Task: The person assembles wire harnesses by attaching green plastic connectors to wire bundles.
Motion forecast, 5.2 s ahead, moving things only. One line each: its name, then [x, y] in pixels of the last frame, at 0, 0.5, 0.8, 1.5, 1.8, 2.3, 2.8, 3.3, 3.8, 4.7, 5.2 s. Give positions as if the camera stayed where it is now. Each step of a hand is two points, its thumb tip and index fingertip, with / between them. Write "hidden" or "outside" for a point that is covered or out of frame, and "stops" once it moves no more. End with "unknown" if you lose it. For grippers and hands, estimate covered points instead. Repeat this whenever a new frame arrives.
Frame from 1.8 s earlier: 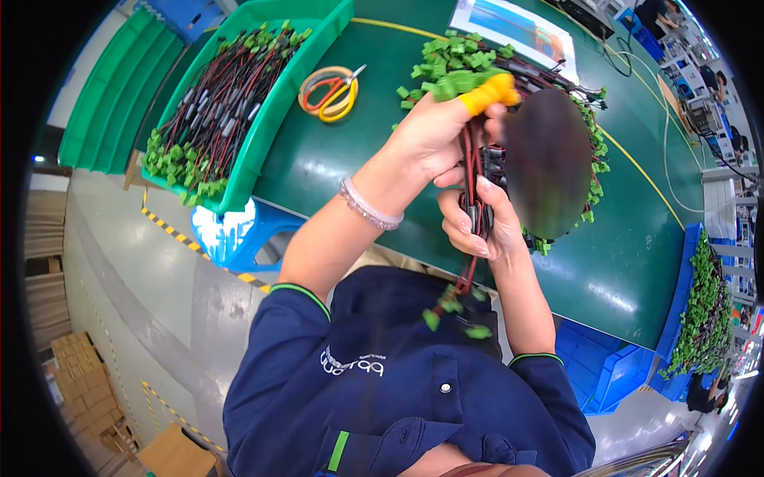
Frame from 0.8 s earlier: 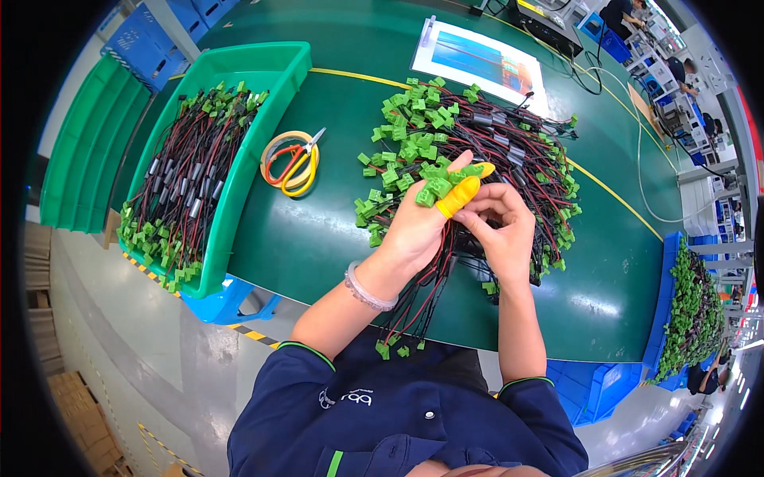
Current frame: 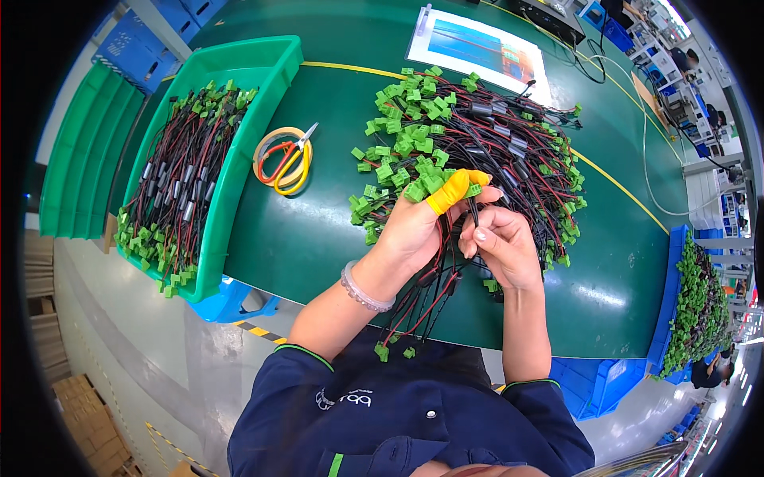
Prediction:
bundle of red and black wires with green connectors: [445, 253] [445, 256] [447, 261] [449, 264] [444, 265] [450, 264] [451, 267] [458, 271] stops
left hand: [451, 175]/[478, 174] [453, 173]/[487, 169] [462, 173]/[492, 173] [468, 188]/[488, 180] [462, 186]/[477, 173] [463, 181]/[484, 176] [441, 164]/[494, 172] [476, 186]/[486, 169] [452, 169]/[480, 167] [447, 163]/[480, 162] [463, 182]/[486, 185]
right hand: [475, 232]/[471, 239] [459, 222]/[469, 224] [467, 212]/[468, 212] [463, 217]/[473, 220] [462, 218]/[470, 217] [469, 215]/[471, 216] [457, 218]/[463, 214] [473, 215]/[471, 215] [474, 220]/[460, 220] [463, 215]/[476, 215] [470, 214]/[465, 213]

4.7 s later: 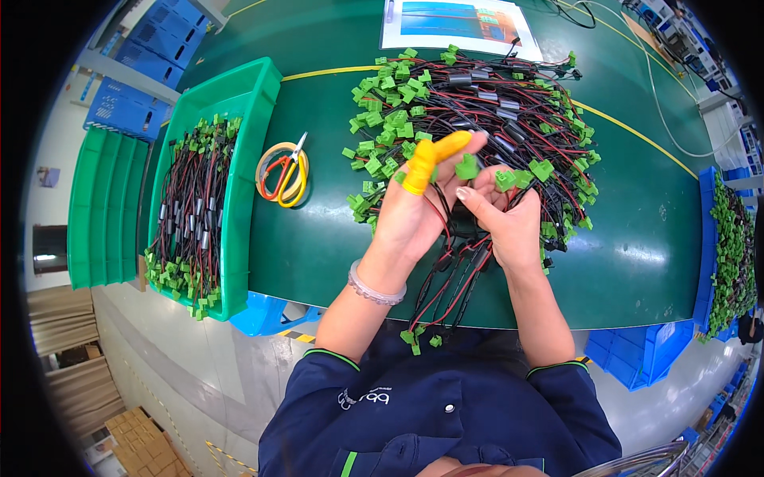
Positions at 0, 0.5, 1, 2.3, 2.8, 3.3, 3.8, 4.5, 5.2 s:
bundle of red and black wires with green connectors: [463, 250] [461, 253] [462, 253] [474, 257] [473, 259] [468, 276] [455, 292] [416, 335] [446, 362]
left hand: [424, 143]/[464, 135] [447, 159]/[476, 158] [439, 152]/[469, 141] [453, 163]/[471, 146] [443, 156]/[467, 147] [504, 277]/[512, 235] [482, 240]/[511, 230] [439, 302]/[475, 302] [471, 378]/[504, 359]
right hand: [459, 194]/[473, 191] [464, 192]/[461, 192] [462, 193]/[465, 181] [466, 194]/[468, 192] [451, 205]/[456, 182] [468, 241]/[480, 205] [504, 212]/[508, 166] [447, 322]/[430, 299] [468, 353]/[459, 313]

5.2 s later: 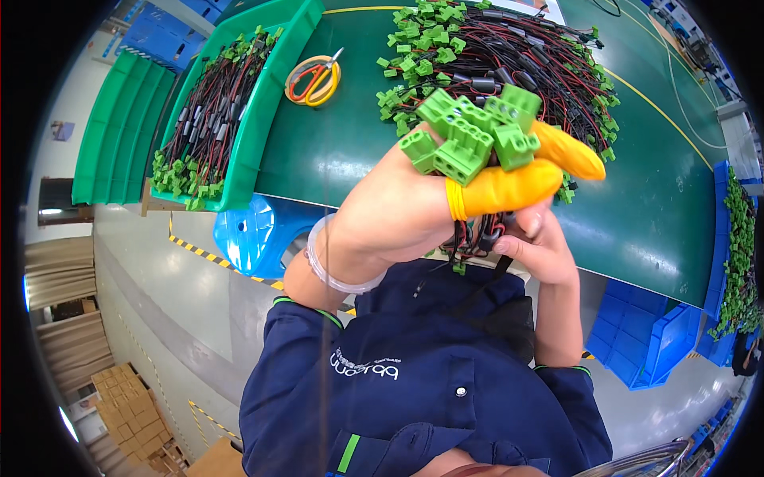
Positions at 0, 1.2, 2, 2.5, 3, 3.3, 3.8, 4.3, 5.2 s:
bundle of red and black wires with green connectors: [477, 227] [459, 192] [468, 169] [466, 173] [455, 150] stops
left hand: [530, 153]/[557, 174] [393, 301]/[411, 276] [453, 62]/[477, 67] outside/[469, 40] [421, 29]/[473, 49] [425, 36]/[473, 46] [432, 45]/[468, 45] [435, 41]/[483, 52] [440, 45]/[467, 48]
right hand: [495, 250]/[487, 200] [526, 253]/[520, 256] [490, 196]/[464, 172] [443, 241]/[464, 193] [476, 103]/[470, 91] [457, 85]/[460, 90] [452, 88]/[452, 89] [454, 90]/[453, 80] [456, 95]/[455, 85]

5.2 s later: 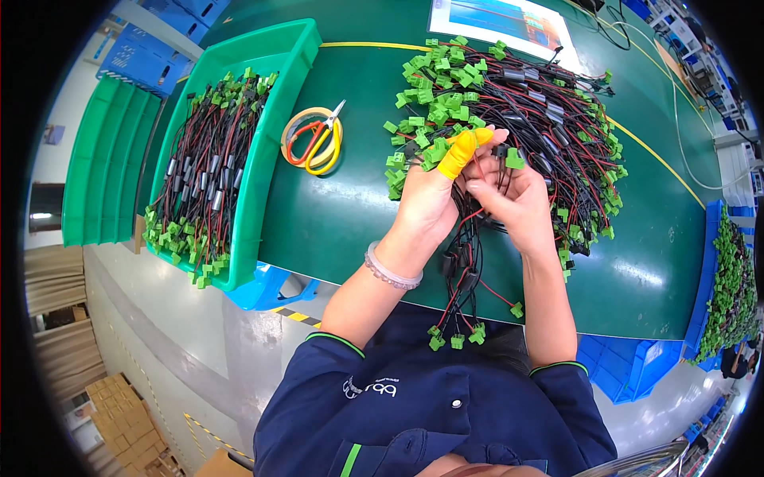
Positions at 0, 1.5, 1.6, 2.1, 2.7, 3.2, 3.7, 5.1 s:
left hand: [461, 131]/[487, 128] [458, 132]/[490, 122] [454, 133]/[485, 120] [485, 152]/[489, 132] [472, 141]/[490, 132] [468, 142]/[483, 132] [462, 133]/[498, 129] [479, 146]/[496, 130]
right hand: [471, 186]/[470, 171] [479, 186]/[477, 173] [471, 192]/[473, 177] [487, 175]/[493, 161] [481, 188]/[484, 184] [491, 180]/[486, 176] [480, 175]/[483, 172] [487, 188]/[497, 181]

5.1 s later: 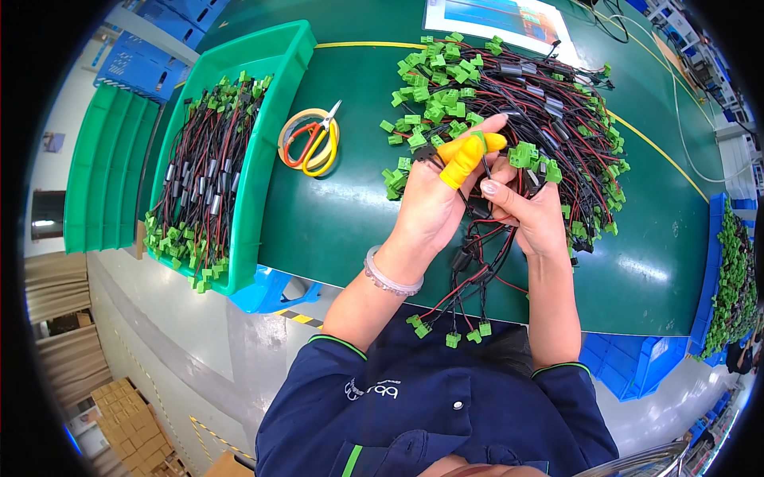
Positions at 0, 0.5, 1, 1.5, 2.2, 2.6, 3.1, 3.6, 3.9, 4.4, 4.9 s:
bundle of red and black wires with green connectors: [475, 250] [477, 251] [475, 254] [537, 222] [171, 186] hidden hidden hidden hidden hidden hidden
bundle of red and black wires with green connectors: hidden hidden hidden hidden hidden hidden [510, 178] [521, 193] [660, 206] [698, 235] [702, 360]
left hand: [476, 143]/[494, 125] [443, 132]/[500, 119] [478, 136]/[510, 128] [521, 294]/[559, 248] [184, 213]/[170, 209] [324, 271]/[315, 212] [354, 295]/[350, 244] [368, 294]/[369, 248] [346, 282]/[348, 243] [350, 275]/[353, 241] [346, 270]/[348, 234]
right hand: [485, 185]/[496, 178] [469, 190]/[481, 186] [478, 208]/[487, 188] [657, 90]/[641, 72] [466, 94]/[419, 76] [468, 198]/[461, 156] [508, 170]/[496, 149] [525, 190]/[513, 177] [735, 188]/[724, 173] [758, 243]/[745, 232] unknown

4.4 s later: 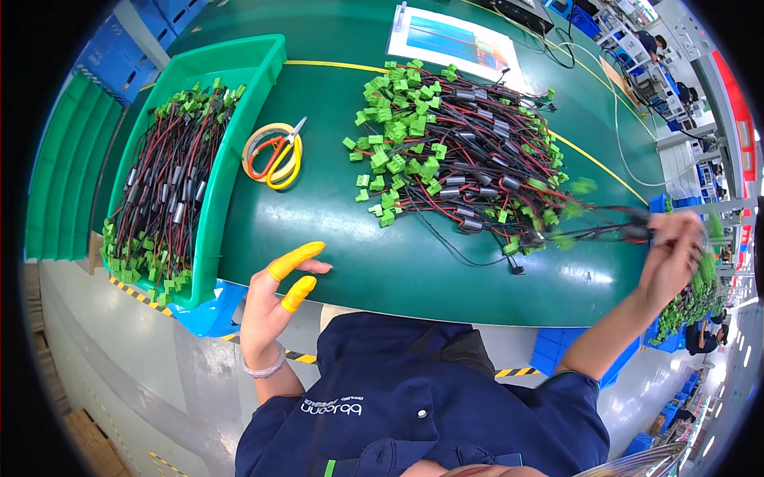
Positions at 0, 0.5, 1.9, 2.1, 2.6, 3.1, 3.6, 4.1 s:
bundle of red and black wires with green connectors: [636, 227] [657, 328] [436, 254] [436, 252] [423, 261] [443, 269] [441, 251] [436, 252]
left hand: [316, 284]/[319, 250] [314, 277]/[315, 243] [463, 206]/[471, 200] [461, 203]/[467, 195] [450, 186]/[462, 190] [446, 155]/[488, 181] [453, 148]/[483, 160] [437, 157]/[460, 159]
right hand: [696, 223]/[682, 217] [723, 354]/[719, 355] [460, 191]/[468, 170] [466, 189]/[474, 166] [480, 208]/[433, 192] [472, 237]/[425, 244] [453, 193]/[447, 188] [449, 198]/[443, 203]

